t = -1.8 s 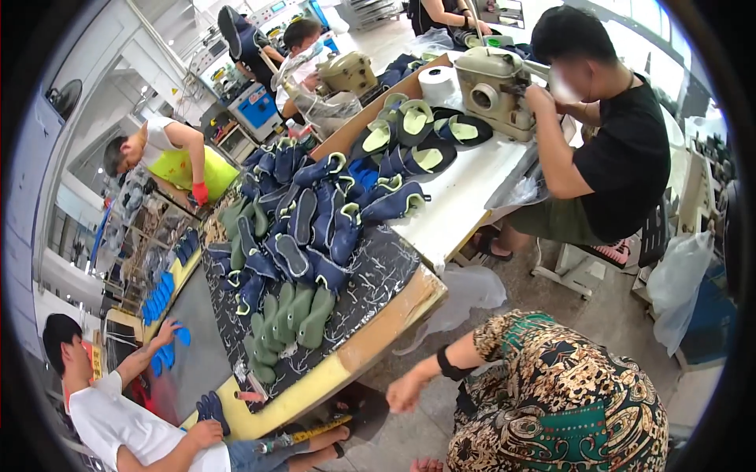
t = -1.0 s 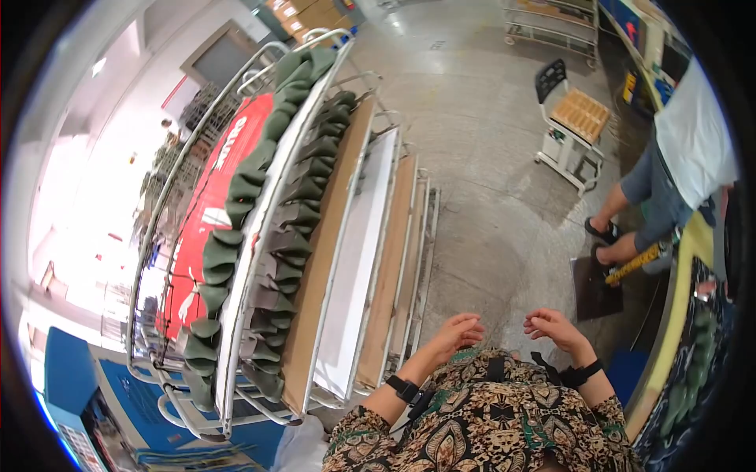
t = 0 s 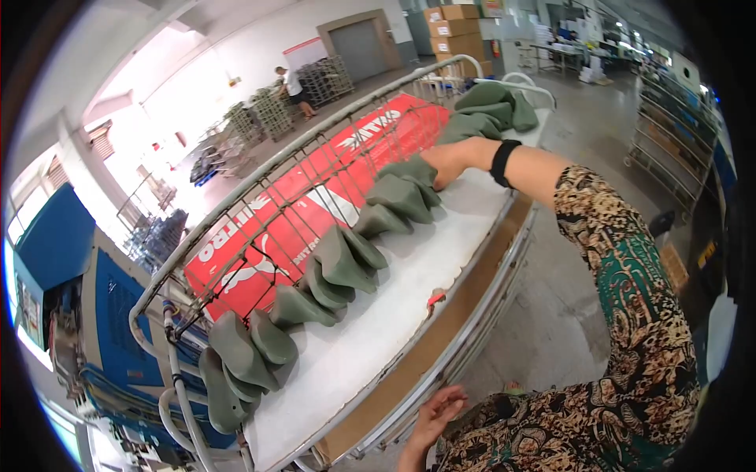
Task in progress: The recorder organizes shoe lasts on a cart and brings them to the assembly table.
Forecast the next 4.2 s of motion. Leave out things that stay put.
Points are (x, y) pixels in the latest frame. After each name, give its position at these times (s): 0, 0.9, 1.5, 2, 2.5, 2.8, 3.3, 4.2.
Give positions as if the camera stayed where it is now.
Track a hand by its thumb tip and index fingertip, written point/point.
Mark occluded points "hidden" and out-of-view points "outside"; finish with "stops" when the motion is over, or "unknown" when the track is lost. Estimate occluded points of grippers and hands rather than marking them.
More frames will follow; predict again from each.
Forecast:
green shoe last: (416, 170) (541, 233) (558, 305) (542, 341) (498, 363) (511, 362) (588, 365) hidden
green shoe last: (399, 197) (399, 197) (399, 197) (397, 216) (552, 202) (623, 277) (613, 302) (629, 450)
left hand: (460, 404)/(460, 389) (551, 252)/(535, 243) (543, 272)/(532, 263) (407, 204)/(388, 208) (547, 251)/(512, 190) (615, 287)/(615, 264) (601, 290)/(599, 291) (641, 439)/(639, 443)
right hand: (435, 195)/(423, 172) (567, 270)/(561, 214) (556, 291)/(548, 288) (546, 329)/(539, 321) (497, 357)/(497, 346) (517, 349)/(520, 341) (590, 369)/(585, 375) outside/(633, 458)

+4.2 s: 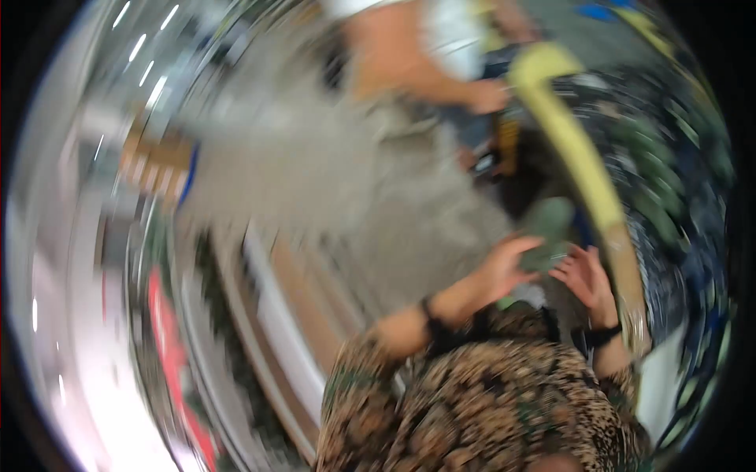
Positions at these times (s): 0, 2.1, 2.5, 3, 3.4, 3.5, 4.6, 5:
green shoe last: (546, 234) (682, 243) stops
left hand: (524, 244)/(532, 242) (614, 68)/(620, 82) (580, 51)/(588, 57) (568, 98)/(576, 99) (569, 145)/(578, 148) (569, 164)/(578, 168) (454, 297)/(456, 281) (127, 343)/(130, 329)
right hand: (587, 245)/(560, 239) (554, 335)/(545, 337) (532, 354)/(532, 349) (534, 342)/(534, 339) (549, 341)/(549, 338) (551, 342)/(550, 341) (549, 358)/(547, 352) (444, 352)/(447, 345)

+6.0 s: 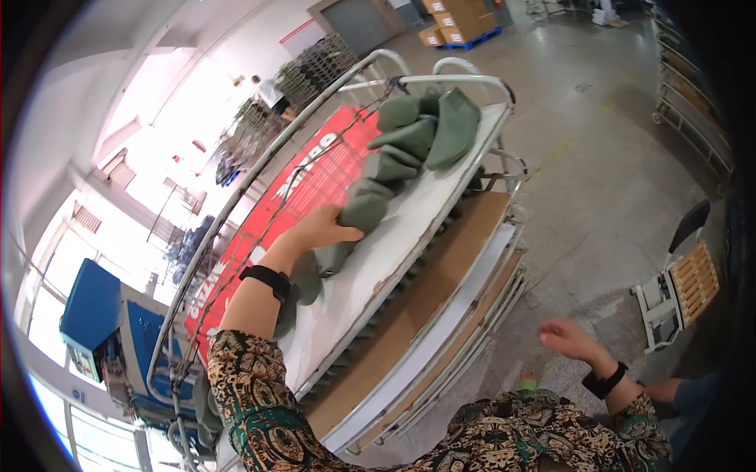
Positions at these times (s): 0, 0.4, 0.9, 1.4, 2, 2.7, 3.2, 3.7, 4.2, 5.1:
green shoe last: (358, 218) (343, 309) (441, 334) (541, 337) (598, 453) hidden hidden hidden hidden hidden
green shoe last: hidden hidden (290, 284) hidden hidden (605, 470) outside hidden hidden hidden
left hand: (360, 239)/(347, 224) (379, 307)/(376, 282) (282, 286)/(293, 261) (468, 233)/(461, 206) (533, 218)/(531, 186) outside/(609, 470) (599, 448)/(601, 440) (560, 414)/(559, 412) (484, 367)/(490, 361) (261, 338)/(260, 329)
right hand: (543, 340)/(540, 330) (391, 302)/(383, 267) (474, 273)/(466, 261) (538, 311)/(546, 314) (602, 455)/(596, 454) outside/(608, 459) unknown

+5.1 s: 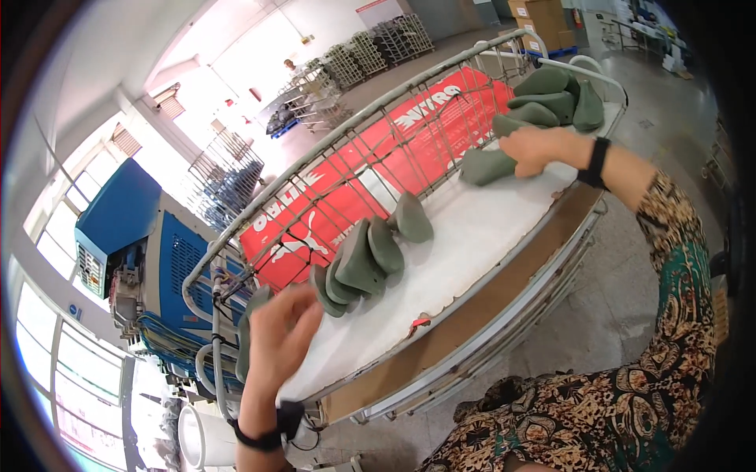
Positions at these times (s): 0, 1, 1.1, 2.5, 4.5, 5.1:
green shoe last: (488, 165) (567, 368) (570, 381) hidden hidden hidden
green shoe last: hidden hidden hidden hidden (316, 314) outside
green shoe last: hidden hidden hidden hidden (252, 334) (389, 249)
left hand: (321, 315)/(320, 302) (533, 352)/(553, 334) (541, 359)/(557, 345) unknown
right hand: (524, 168)/(520, 155) (572, 387)/(567, 387) (571, 401)/(565, 402) unknown

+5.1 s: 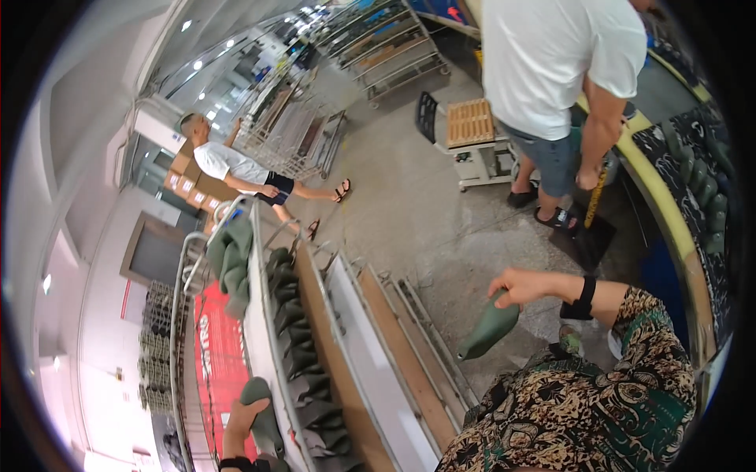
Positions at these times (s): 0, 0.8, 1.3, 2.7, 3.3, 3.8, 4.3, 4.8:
green shoe last: (490, 328) (595, 253) (702, 152) stops
green shoe last: (262, 415) (478, 299) (508, 285) hidden hidden hidden hidden hidden
green shoe last: hidden hidden hidden (269, 443) (269, 443) (272, 446) (265, 418) (349, 363)
left hand: (265, 407)/(261, 400) (489, 295)/(480, 296) (515, 266)/(513, 270) (488, 336)/(491, 335) (418, 416)/(418, 407) outside outside outside
right hand: (499, 307)/(492, 298) (594, 264)/(591, 265) (668, 197)/(661, 196) (539, 225)/(532, 238) (299, 365)/(297, 371) (281, 445)/(263, 446) (259, 402)/(245, 404) (366, 339)/(350, 336)

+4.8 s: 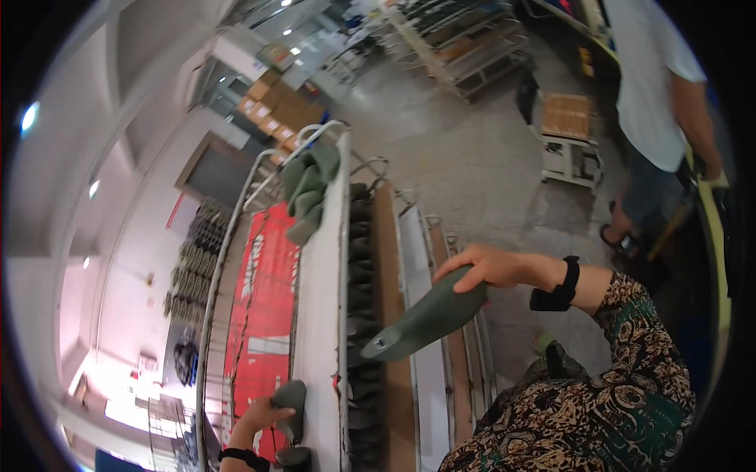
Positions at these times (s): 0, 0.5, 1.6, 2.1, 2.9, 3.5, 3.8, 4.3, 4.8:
green shoe last: (428, 316) (531, 306) hidden hidden hidden hidden hidden hidden hidden
green shoe last: (289, 409) hidden (654, 268) (697, 274) hidden hidden hidden hidden hidden
green shoe last: (298, 442) (298, 442) (298, 442) (298, 442) (298, 442) (298, 442) (287, 440) (311, 400) (454, 357)
left hand: (294, 422)/(289, 411) (378, 292)/(379, 289) (657, 249)/(657, 258) (655, 286)/(652, 276) (574, 355)/(574, 352) (481, 431)/(482, 419) outside/(461, 465) outside outside/(300, 465)
right hand: (459, 295)/(438, 288) (553, 303)/(548, 300) (681, 287)/(661, 275) (707, 284)/(695, 272) (639, 267)/(636, 269) (340, 436)/(327, 425) (311, 437)/(298, 424) (329, 372)/(312, 360) (479, 328)/(464, 321)

